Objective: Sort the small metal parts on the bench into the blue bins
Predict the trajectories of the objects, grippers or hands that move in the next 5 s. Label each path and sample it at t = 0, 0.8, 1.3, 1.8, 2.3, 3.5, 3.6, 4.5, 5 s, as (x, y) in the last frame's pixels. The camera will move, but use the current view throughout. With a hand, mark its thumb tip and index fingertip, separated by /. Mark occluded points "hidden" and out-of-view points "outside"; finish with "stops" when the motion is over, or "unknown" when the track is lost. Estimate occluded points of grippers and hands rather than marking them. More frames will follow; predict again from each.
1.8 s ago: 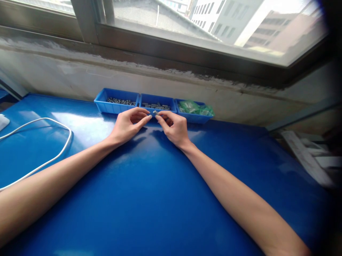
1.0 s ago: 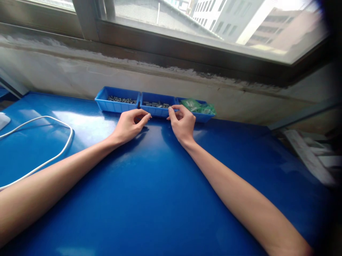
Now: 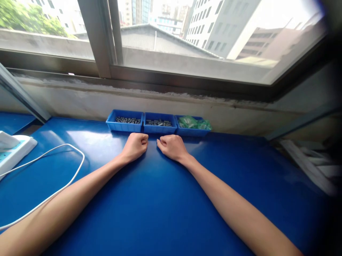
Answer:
bunch of metal cylinders: (159, 123) (159, 123) (159, 123) (161, 124) (160, 126) (160, 129) (160, 129) (167, 135) (167, 139)
left hand: (144, 144)/(139, 144) (150, 140)/(140, 143) (147, 135)/(148, 133) (152, 140)/(161, 132) (153, 139)/(160, 132) (151, 140)/(152, 140) (153, 141)/(154, 139) (163, 143)/(173, 140) (163, 143)/(171, 139)
right hand: (159, 141)/(166, 148) (159, 141)/(166, 148) (167, 133)/(167, 125) (167, 133)/(166, 131) (167, 134)/(167, 131) (170, 132)/(171, 120) (170, 132)/(172, 120) (173, 127)/(173, 123) (173, 130)/(172, 126)

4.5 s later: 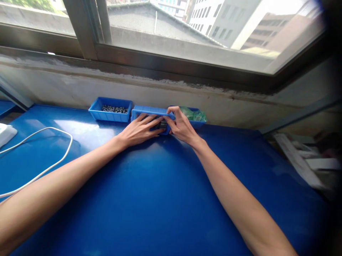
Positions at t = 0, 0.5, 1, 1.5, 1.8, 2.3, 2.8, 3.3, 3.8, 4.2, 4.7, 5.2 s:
bunch of metal cylinders: (159, 126) (159, 130) (160, 130) (161, 131) (161, 136) (160, 136) (160, 138) (159, 140) (159, 140) (158, 140) (151, 137) (153, 140)
left hand: (155, 134)/(165, 130) (155, 134)/(164, 130) (155, 134)/(163, 129) (155, 135)/(164, 132) (156, 136)/(162, 135) (157, 139)/(165, 134) (157, 139)/(162, 129) (158, 139)/(161, 130) (157, 137)/(158, 131) (158, 136)/(157, 132) (148, 123)/(146, 129) (155, 134)/(153, 131)
right hand: (166, 117)/(165, 113) (165, 120)/(165, 115) (165, 120)/(165, 116) (166, 120)/(167, 116) (165, 120)/(167, 117) (165, 123)/(167, 118) (167, 122)/(171, 120) (166, 109)/(168, 108) (164, 102)/(167, 101) (154, 117)/(154, 115) (162, 125)/(158, 123) (157, 127)/(159, 123)

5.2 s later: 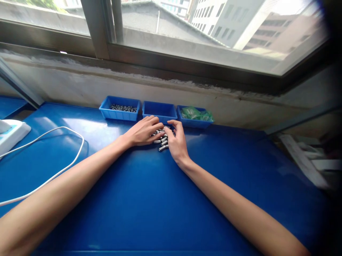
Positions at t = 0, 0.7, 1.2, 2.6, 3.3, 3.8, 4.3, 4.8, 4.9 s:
blue plastic bin: (120, 109) (120, 108) (117, 99) (127, 113) (142, 117) (130, 112) (117, 107) (136, 113) (139, 114)
bunch of small metal nuts: (123, 108) (121, 107) (119, 98) hidden hidden hidden (146, 135) stops
left hand: (165, 133)/(162, 130) (114, 111)/(118, 116) (124, 111)/(129, 119) (136, 120)/(134, 116) (147, 131)/(142, 115) unknown
right hand: (166, 126)/(168, 122) (134, 112)/(132, 103) (126, 109)/(127, 111) (152, 137)/(151, 138) (153, 136)/(149, 126) (152, 133)/(148, 127) (146, 113)/(141, 115) (143, 121)/(137, 122) (145, 123)/(138, 124)

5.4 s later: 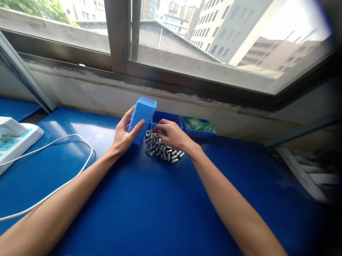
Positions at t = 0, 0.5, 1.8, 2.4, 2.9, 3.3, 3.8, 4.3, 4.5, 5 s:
blue plastic bin: (142, 119) (127, 114) (133, 118) stops
blue plastic bin: (198, 128) (198, 128) (203, 134) (211, 144) (194, 130) (199, 123) (207, 127) (196, 128) stops
bunch of green plastic bags: (200, 125) (200, 125) (204, 130) (211, 136) (169, 141) (164, 141) (169, 141) (157, 141) (164, 142) (169, 145)
left hand: (145, 122)/(138, 107) (129, 113)/(121, 104) (180, 156)/(183, 143) (171, 147)/(172, 135) (169, 159)/(164, 122) (169, 156)/(170, 131) (177, 151)/(176, 138) (182, 143)/(178, 132) (181, 153)/(186, 141) (161, 141)/(164, 133)
right hand: (159, 131)/(153, 133) (139, 130)/(141, 129) (205, 143)/(215, 143) (221, 154)/(228, 129) (192, 145)/(192, 112) (197, 135)/(196, 102) (215, 132)/(224, 111) (203, 137)/(209, 122) (203, 137)/(205, 122) (181, 140)/(174, 138)

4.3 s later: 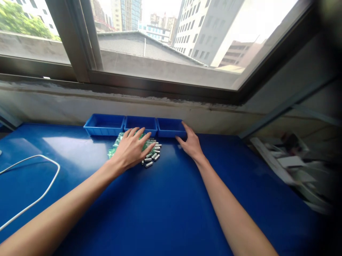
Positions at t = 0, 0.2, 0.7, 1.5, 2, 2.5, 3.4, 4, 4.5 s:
bunch of green plastic bags: (126, 146) (130, 146) (135, 148) (133, 151) (136, 153) stops
small green parts bag: hidden hidden hidden hidden hidden hidden hidden (150, 135) (162, 130)
small green parts bag: hidden hidden (136, 179) (148, 164) stops
left hand: (153, 145)/(151, 134) (151, 155)/(157, 142) (131, 145)/(135, 137) (130, 147)/(134, 143) (133, 151)/(138, 144) (133, 149)/(138, 144) (135, 150)/(138, 143) (145, 140)/(147, 137) (164, 135)/(156, 125)
right hand: (178, 136)/(183, 121) (175, 136)/(175, 122) (152, 142)/(147, 141) (141, 171)/(146, 158) (150, 150)/(147, 146) (148, 148)/(146, 146) (149, 148)/(147, 144) (158, 140)/(155, 133) (165, 136)/(168, 127)

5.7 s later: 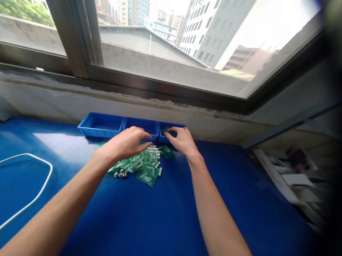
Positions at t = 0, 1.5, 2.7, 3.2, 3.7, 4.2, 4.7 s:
small green parts bag: (148, 175) (148, 175) (148, 175) (146, 174) (148, 163) (159, 146) (170, 128)
left hand: (151, 143)/(153, 139) (156, 150)/(158, 146) (134, 161)/(139, 151) (136, 161)/(137, 152) (144, 157)/(143, 152) (156, 148)/(150, 148) (152, 151)/(151, 146)
right hand: (167, 133)/(166, 133) (169, 147)/(170, 150) (159, 139)/(162, 135) (147, 184)/(156, 170) (153, 170)/(161, 165) (166, 153)/(167, 142) (172, 125)/(176, 121)

